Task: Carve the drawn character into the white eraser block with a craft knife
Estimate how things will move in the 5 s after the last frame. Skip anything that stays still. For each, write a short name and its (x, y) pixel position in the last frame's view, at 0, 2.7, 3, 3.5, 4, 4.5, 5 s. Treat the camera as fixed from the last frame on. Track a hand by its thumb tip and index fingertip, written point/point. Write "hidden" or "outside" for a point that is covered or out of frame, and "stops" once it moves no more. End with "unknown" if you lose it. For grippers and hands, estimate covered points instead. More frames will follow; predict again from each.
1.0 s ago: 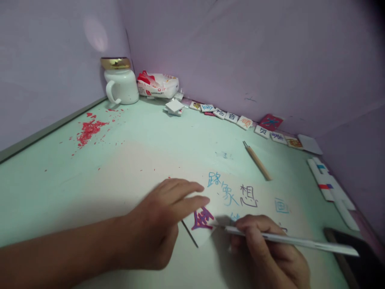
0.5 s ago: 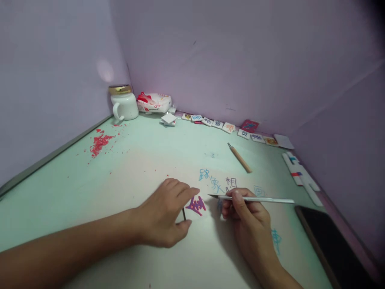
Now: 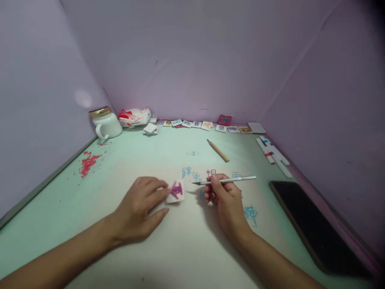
white eraser block with drawn character: (176, 192) (168, 199) stops
silver craft knife: (224, 181) (225, 177) (225, 181) (232, 194) (226, 199) (223, 192) (216, 198)
left hand: (160, 204)/(168, 188) (165, 208)/(171, 191) (166, 208)/(172, 190) (165, 212)/(172, 188) (168, 210)/(170, 188) stops
right hand: (211, 174)/(208, 182) (206, 170)/(206, 166) (207, 172)/(204, 171) (208, 183)/(204, 186) (207, 188)/(203, 189) (211, 186)/(206, 180) unknown

